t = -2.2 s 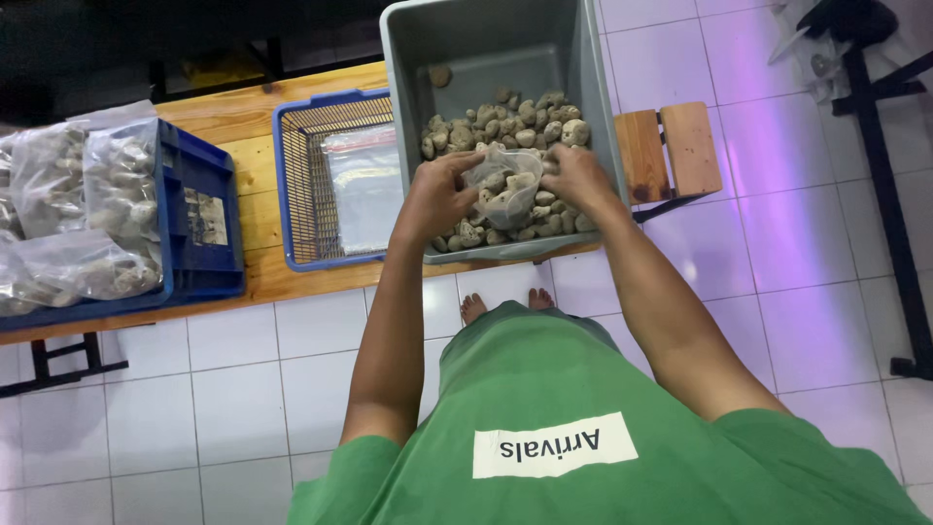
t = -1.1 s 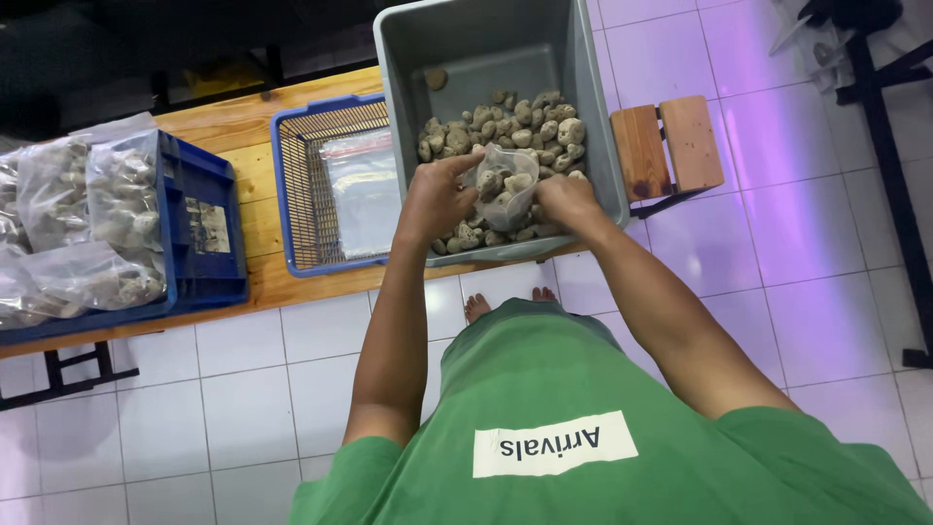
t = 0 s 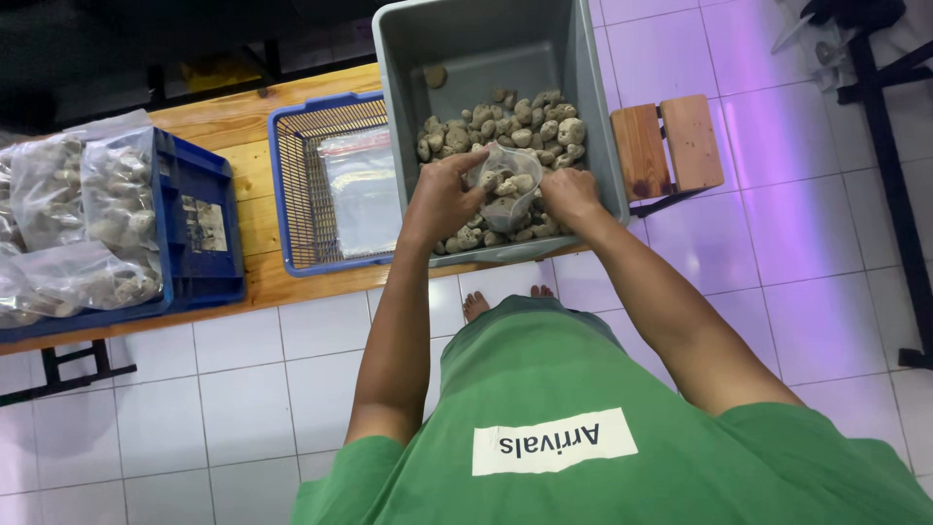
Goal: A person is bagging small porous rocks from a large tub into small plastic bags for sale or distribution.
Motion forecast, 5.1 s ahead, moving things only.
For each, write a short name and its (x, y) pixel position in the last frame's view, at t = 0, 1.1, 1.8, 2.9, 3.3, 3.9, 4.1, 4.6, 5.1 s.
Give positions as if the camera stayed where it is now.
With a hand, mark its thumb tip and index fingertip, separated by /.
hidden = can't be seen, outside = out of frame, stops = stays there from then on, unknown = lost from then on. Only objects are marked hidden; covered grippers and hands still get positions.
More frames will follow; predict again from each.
left hand: (475, 190)/(488, 148) (483, 190)/(498, 147) (481, 192)/(497, 152) (482, 191)/(497, 150) (483, 190)/(499, 150) (484, 196)/(499, 154) (484, 195)/(500, 156) (488, 178)/(489, 147) (486, 170)/(476, 163)
right hand: (551, 199)/(553, 196) (544, 154)/(546, 146) (560, 182)/(565, 170) (556, 156)/(562, 136) (548, 115)/(550, 114) (546, 194)/(546, 199) (538, 199)/(542, 190) (502, 229)/(513, 198) (556, 193)/(546, 197)

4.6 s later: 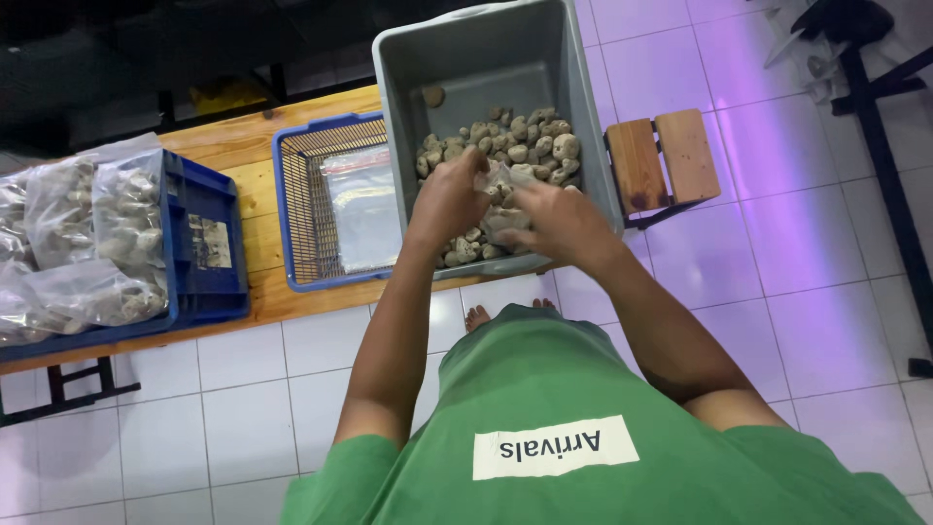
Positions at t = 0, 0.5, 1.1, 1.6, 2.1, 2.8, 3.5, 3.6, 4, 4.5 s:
clear zip bag filled with rocks: (503, 201) (513, 195) (523, 210) (517, 208) (513, 185) (518, 186) (519, 190) (519, 192) (519, 197) (517, 200)
left hand: (484, 193)/(485, 163) (483, 185)/(473, 179) (492, 197)/(486, 189) (474, 193)/(469, 199) (478, 143)/(478, 150) (507, 156)/(506, 159) (476, 155)/(481, 159) (476, 153)/(481, 160) (475, 165)/(479, 171) (478, 166)/(483, 170)
right hand: (498, 241)/(508, 211) (551, 206)/(541, 210) (563, 192)/(567, 203) (555, 209)/(560, 198) (498, 191)/(504, 145) (516, 154)/(518, 157) (563, 148)/(564, 145) (564, 151)/(566, 148) (559, 158)/(560, 152) (537, 173)/(536, 151)

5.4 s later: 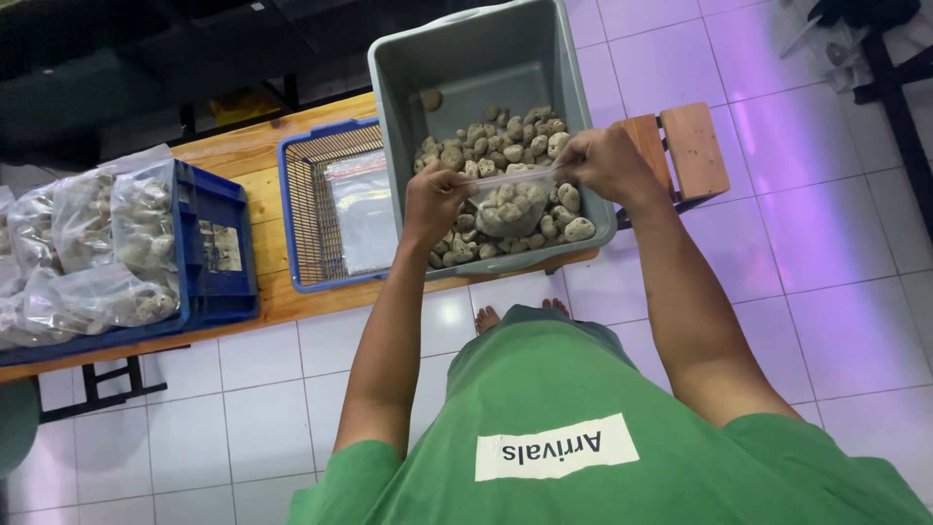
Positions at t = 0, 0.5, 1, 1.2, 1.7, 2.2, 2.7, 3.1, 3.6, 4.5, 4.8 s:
clear zip bag filled with rocks: (510, 203) (509, 203) (509, 203) (509, 202) (511, 205) (513, 207) (515, 209) (516, 212) (515, 213) (512, 203) (520, 183)
left hand: (476, 181)/(472, 181) (474, 178)/(473, 182) (475, 182)/(472, 184) (475, 184)/(470, 186) (492, 187)/(489, 182) (499, 184)/(498, 184) (506, 186)/(502, 187) (512, 185)/(508, 186) (516, 188)/(508, 189) (477, 187)/(469, 187) (496, 173)/(488, 178)
right hand: (554, 178)/(557, 167) (536, 184)/(540, 169) (534, 183)/(538, 175) (533, 183)/(538, 176) (536, 183)/(539, 177) (535, 184)/(538, 179) (535, 187)/(540, 180) (521, 191)/(529, 186) (520, 192)/(529, 189) (548, 179)/(544, 174) (553, 156)/(542, 147)

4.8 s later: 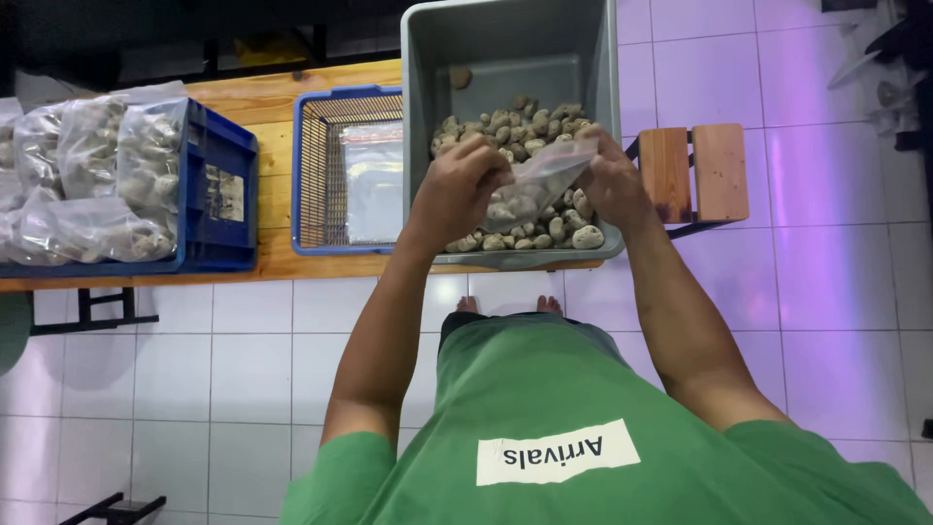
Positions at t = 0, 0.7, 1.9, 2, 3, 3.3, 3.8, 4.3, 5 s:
clear zip bag filled with rocks: (536, 184) (377, 173) (249, 155) (242, 158) (120, 134) (115, 146) (59, 146) (85, 127) (126, 147)
left hand: (513, 171)/(505, 174) (354, 159)/(367, 171) (201, 150)/(210, 141) (191, 149)/(201, 140) (71, 163)/(77, 137) (56, 166)/(66, 143) (5, 183)/(30, 170) (58, 182)/(77, 171) (107, 206)/(115, 207)
right hand: (576, 161)/(565, 149) (374, 217)/(398, 181) (268, 180)/(275, 165) (262, 182)/(270, 166) (144, 174)/(143, 114) (131, 162)/(127, 132) (47, 88)/(55, 98) (59, 64)/(78, 84) (93, 108)/(125, 80)

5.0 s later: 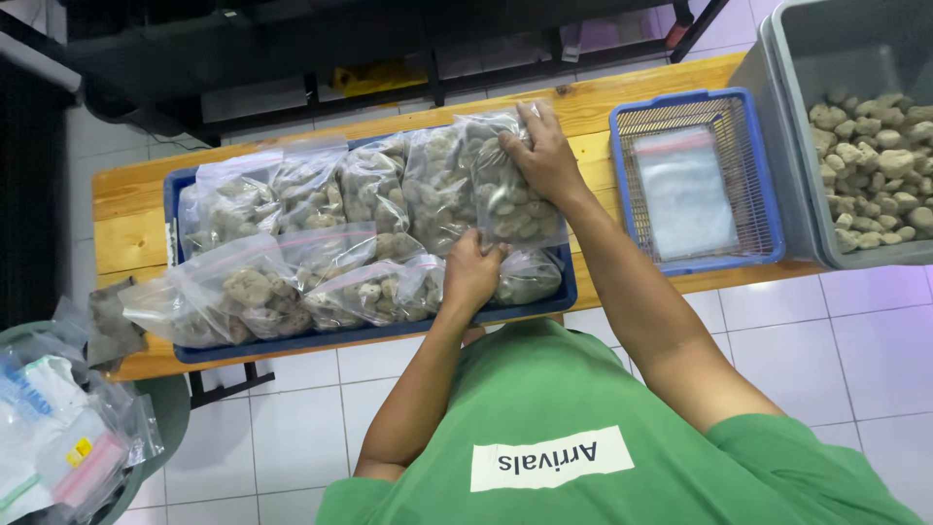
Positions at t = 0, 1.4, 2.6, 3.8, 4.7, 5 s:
clear zip bag with red seal: (684, 193) (684, 193) (684, 193) (701, 180) (693, 181) (692, 182)
left hand: (503, 246)/(492, 247) (758, 201)/(746, 165) (723, 191)/(720, 191) (788, 170)/(770, 174) (777, 194)/(766, 199) (777, 203)/(774, 202)
right hand: (502, 137)/(517, 104) (767, 211)/(720, 179) (884, 149)/(825, 145) (795, 200)/(798, 191) (814, 188)/(801, 181) (810, 173)/(792, 166)

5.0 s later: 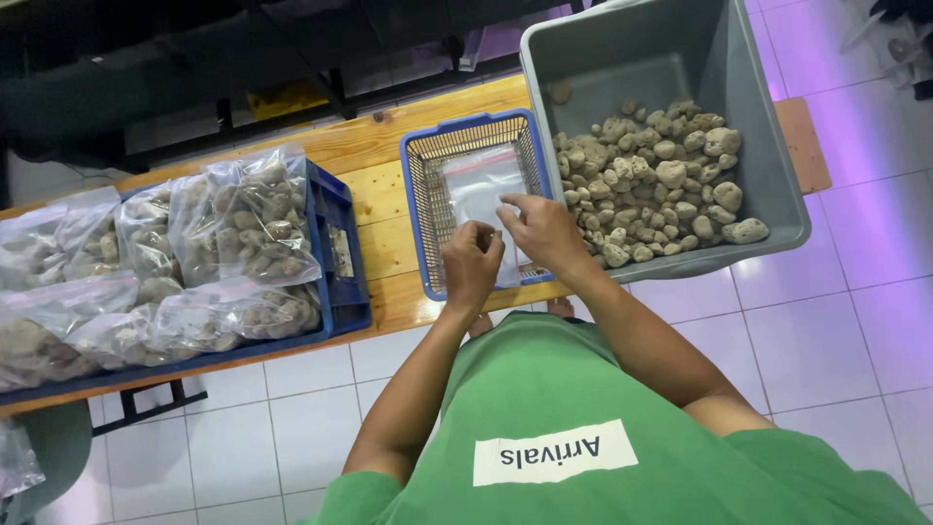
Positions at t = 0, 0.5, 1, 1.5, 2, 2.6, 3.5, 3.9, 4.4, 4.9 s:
clear zip bag with red seal: (485, 207) (489, 202) (488, 191) (605, 177) (610, 196) (620, 198) (616, 194) (624, 201) (610, 208) (586, 200)
small pale porous rock: hidden hidden hidden hidden (690, 174) (737, 139) hidden hidden hidden hidden
left hand: (496, 236)/(492, 236) (486, 230)/(484, 231) (555, 257)/(561, 189) (704, 221)/(740, 144) (707, 189)/(661, 130) (686, 216)/(651, 152) (678, 211)/(646, 153) (691, 216)/(656, 158) (698, 224)/(662, 162) (665, 228)/(629, 161)
right hand: (503, 210)/(500, 201) (505, 240)/(489, 231) (534, 259)/(545, 226) (724, 227)/(722, 189) (697, 176)/(698, 158) (740, 155)/(731, 129) (725, 189)/(733, 177) (723, 195)/(730, 180) (705, 195)/(693, 191) (680, 170)/(674, 164)

